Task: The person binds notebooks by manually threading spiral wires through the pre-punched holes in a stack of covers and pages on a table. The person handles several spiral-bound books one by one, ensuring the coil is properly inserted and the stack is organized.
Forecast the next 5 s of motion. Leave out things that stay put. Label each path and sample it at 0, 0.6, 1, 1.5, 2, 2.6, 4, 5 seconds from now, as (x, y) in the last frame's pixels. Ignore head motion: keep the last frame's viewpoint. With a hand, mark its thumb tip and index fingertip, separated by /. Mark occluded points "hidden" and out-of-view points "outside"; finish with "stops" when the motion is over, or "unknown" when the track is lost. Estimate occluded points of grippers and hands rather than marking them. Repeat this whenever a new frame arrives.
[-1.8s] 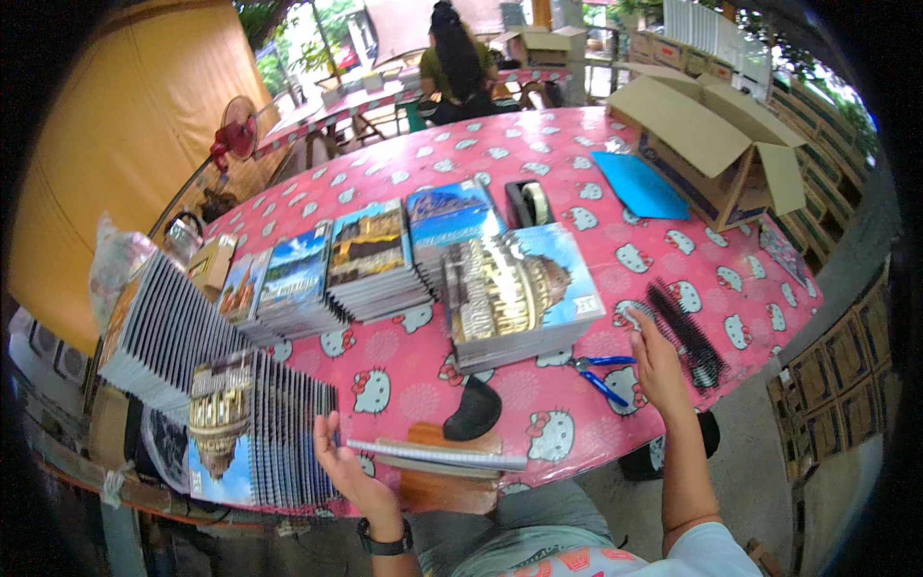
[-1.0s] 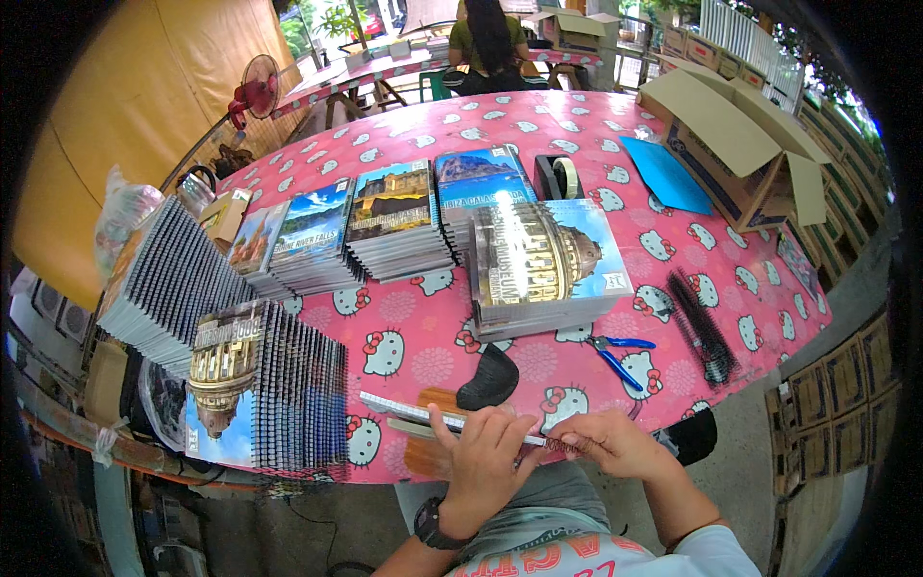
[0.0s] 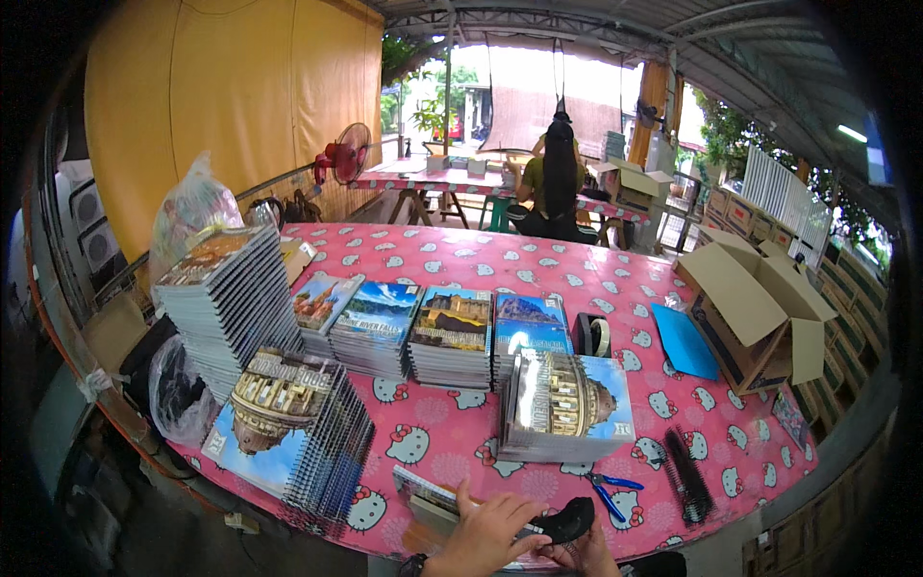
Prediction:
black rubber pad: (567, 521) (543, 511) (547, 519) (499, 496) (476, 484) (460, 486) (543, 493) (543, 493)
notebook with domed building cover: (461, 508) (454, 503) (458, 507) (459, 509) (460, 510) (473, 512) (480, 525) (341, 512)
black spiral coil: hidden (554, 535) (538, 537) (527, 530) (484, 509) (475, 519) (507, 521) (320, 478)
wooden book holder: (430, 525) (454, 534) (447, 537) (455, 537) stops
left hand: (539, 531)/(535, 520) (505, 532)/(496, 497) (506, 535)/(494, 486) (465, 512)/(411, 449) (426, 486)/(391, 449) (419, 485)/(402, 456) (493, 525)/(497, 507) (358, 498)/(322, 449)
right hand: (602, 512)/(545, 513) (567, 529)/(537, 510) (589, 521)/(542, 518) (519, 506)/(500, 493) (493, 492)/(488, 480) (488, 492)/(461, 488) (502, 537)/(514, 511) (347, 479)/(333, 423)

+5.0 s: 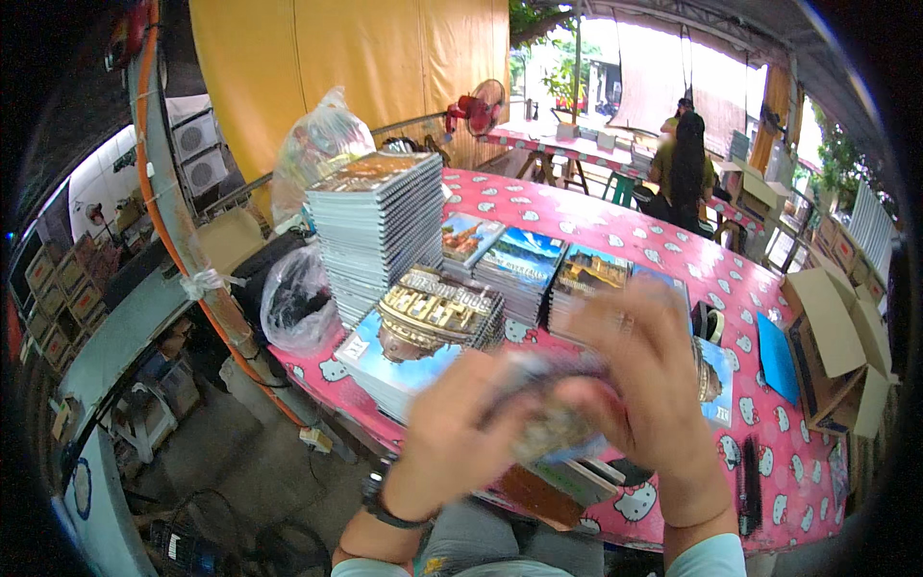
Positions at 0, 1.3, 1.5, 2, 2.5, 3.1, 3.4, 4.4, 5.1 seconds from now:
notebook with domed building cover: (551, 411) (416, 334) (419, 329) (436, 323) stops
notebook with domed building cover: (712, 379) (712, 379) (712, 379) (701, 369) (621, 440) (577, 447) (562, 460) (563, 455) (561, 451)
black spiral coil: (548, 372) (456, 363) (456, 358) (478, 344) stops
black spiral coil: hidden hidden hidden hidden hidden hidden hidden (757, 476) (653, 495)
left hand: (534, 411)/(522, 355) (329, 335)/(346, 324) (334, 332)/(350, 321) (361, 485)/(321, 432) (580, 442)/(585, 421) (528, 427)/(535, 403) (518, 407)/(509, 380) (630, 500)/(628, 454) (606, 489)/(621, 478)
right hand: (558, 382)/(572, 322) (492, 278)/(479, 282) (495, 277)/(485, 280) (662, 401)/(677, 353) (608, 511)/(627, 445) (611, 507)/(622, 486) (666, 477)/(681, 456) (761, 459)/(767, 448) (639, 499)/(640, 481)

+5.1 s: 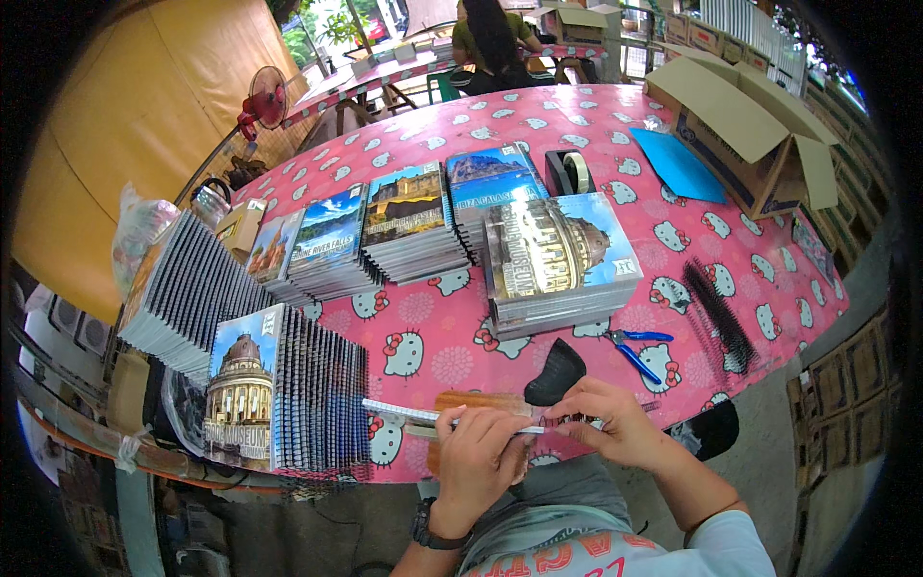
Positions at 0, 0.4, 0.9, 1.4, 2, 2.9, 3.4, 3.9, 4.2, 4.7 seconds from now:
black rubber pad: (557, 374) (557, 374) (557, 374) (553, 385) (566, 397) (559, 440) (602, 398) (598, 361) (590, 365) (560, 397)
notebook with domed building cover: (451, 420) (453, 417) (452, 423) (454, 419) (462, 422) (469, 426) (499, 389) (492, 392) (485, 395) (501, 390)
black spiral coil: (580, 421) (584, 412) (575, 443) (575, 435) (553, 432) (583, 445) (615, 425) (612, 430) (601, 444) (563, 423)
wooden book holder: (459, 430) (459, 430) (459, 430) (459, 430) (488, 448) (482, 440) (505, 397) (508, 396) (512, 405) (500, 403)
left hand: (522, 438)/(528, 421) (526, 435)/(531, 418) (534, 442)/(533, 422) (537, 437)/(533, 421) (511, 438)/(496, 424) (498, 446)/(477, 419) (508, 400)/(506, 385) (500, 415)/(501, 393) (495, 414)/(485, 396) (517, 410)/(499, 387)
right hand: (566, 431)/(552, 414) (566, 427)/(550, 423) (562, 435)/(546, 394) (553, 410)/(547, 381) (587, 406)/(551, 388) (566, 468)/(531, 417) (602, 431)/(585, 380) (597, 393)/(598, 355) (583, 392)/(579, 359) (564, 418)/(555, 381)

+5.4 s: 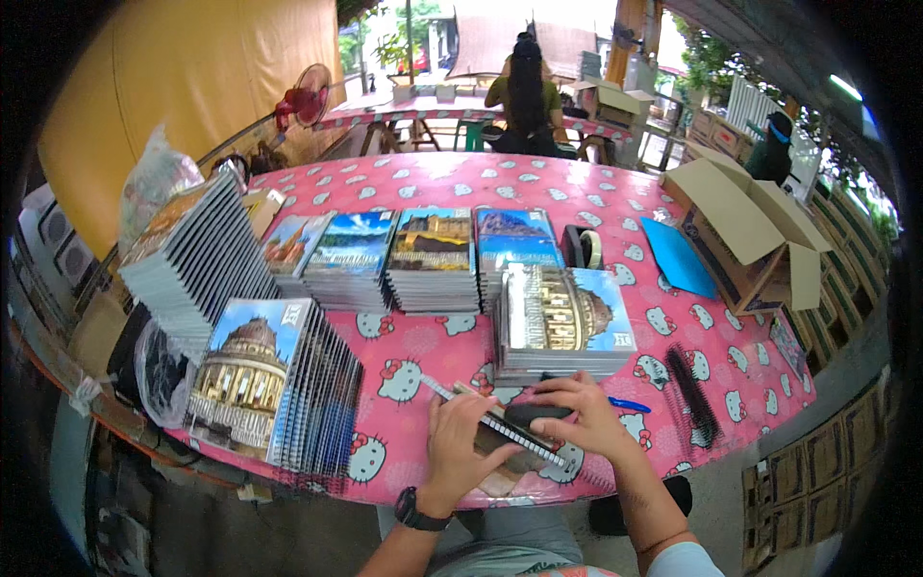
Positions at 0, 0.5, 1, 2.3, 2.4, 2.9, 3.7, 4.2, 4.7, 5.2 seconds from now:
black rubber pad: (537, 413) (543, 417) (522, 407) (476, 402) stops
notebook with domed building cover: (490, 424) (503, 435) (507, 438) (518, 451) (521, 450) (516, 403) (259, 378) (240, 371) stops
notebook with domed building cover: (567, 309) (567, 309) (567, 309) (567, 309) (567, 309) (567, 309) (567, 309) (567, 309) (542, 390) (519, 409)
black spiral coil: (548, 454) (541, 441) (535, 441) (530, 442) (533, 442) (506, 347) (311, 396) (284, 380) stops
left hand: (508, 450)/(487, 399) (441, 408)/(433, 381) (441, 415)/(438, 392) (515, 446)/(496, 422) (517, 446)/(497, 422) (447, 435)/(381, 386) (174, 411)/(195, 386) (160, 462)/(153, 433) (445, 440)/(462, 412) (435, 424)/(436, 400)
right hand: (538, 444)/(529, 410) (556, 444)/(533, 420) (529, 422)/(502, 401) (519, 458)/(533, 433) (521, 457)/(534, 433) (628, 320)/(607, 310) (309, 280)/(303, 287) (384, 331)/(382, 284) (550, 436)/(518, 408) (569, 445)/(569, 424)

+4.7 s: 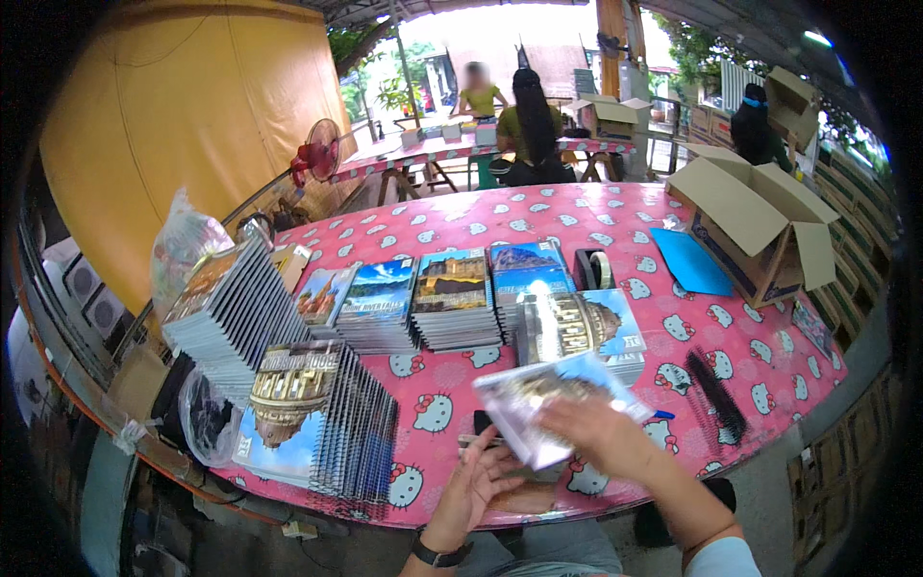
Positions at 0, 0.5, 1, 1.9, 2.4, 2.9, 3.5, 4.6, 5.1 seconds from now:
black rubber pad: (483, 423) (483, 423) (483, 423) (483, 423) (483, 423) (483, 423) (520, 433) (592, 450) (596, 430)
notebook with domed building cover: (560, 404) (543, 421) (504, 431) (505, 448) stops
black spiral coil: hidden hidden hidden (701, 389) (603, 448) (612, 467) (598, 489) (610, 490) (606, 470)
wooden book holder: (519, 486) (519, 486) (519, 486) (519, 486) (519, 486) (519, 486) (519, 486) (489, 470) (519, 484)
left hand: (473, 455)/(488, 431) (462, 442)/(462, 420) (442, 438)/(434, 415) (431, 429)/(420, 407) (559, 463)/(566, 451) (564, 469)/(571, 453) (575, 470)/(573, 456) (567, 465)/(558, 458) (534, 469)/(524, 451)
right hand: (571, 446)/(538, 422) (592, 453)/(590, 433) (574, 459)/(574, 438) (684, 403)/(681, 380) (607, 456)/(600, 444) (602, 465)/(584, 457) (554, 455)/(540, 431) (608, 480)/(592, 423) (628, 448)/(595, 437)

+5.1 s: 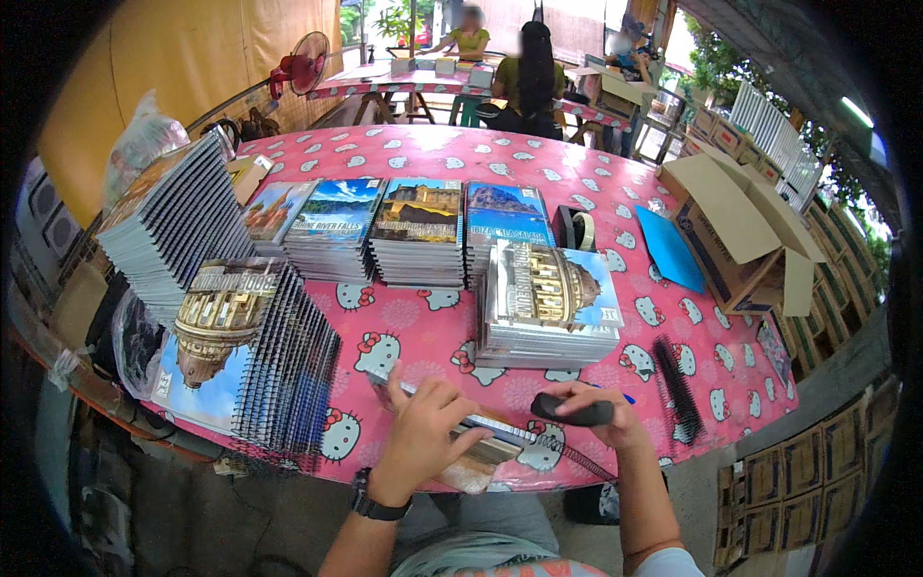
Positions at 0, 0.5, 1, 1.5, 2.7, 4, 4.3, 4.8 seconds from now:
black rubber pad: (571, 410) (552, 425) (497, 408) (472, 392) (552, 407) hidden hidden hidden
notebook with domed building cover: (451, 411) (449, 411) (451, 414) (470, 415) (500, 421) (484, 436) (505, 435) (311, 455)
black spiral coil: (565, 452) (548, 449) (531, 442) (509, 425) (506, 413) (511, 443) (503, 422) (255, 386)
left hand: (485, 437)/(476, 416) (492, 435)/(489, 396) (473, 424)/(421, 353) (420, 394)/(396, 357) (440, 397)/(438, 371) (490, 446)/(484, 434) (500, 422)/(475, 382) (263, 445)/(180, 336)
right hand: (594, 432)/(556, 412) (557, 424)/(529, 408) (527, 417)/(504, 400) (499, 393)/(485, 379) (558, 428)/(556, 409) (503, 457)/(509, 431) (531, 435)/(537, 416) (227, 412)/(209, 360)

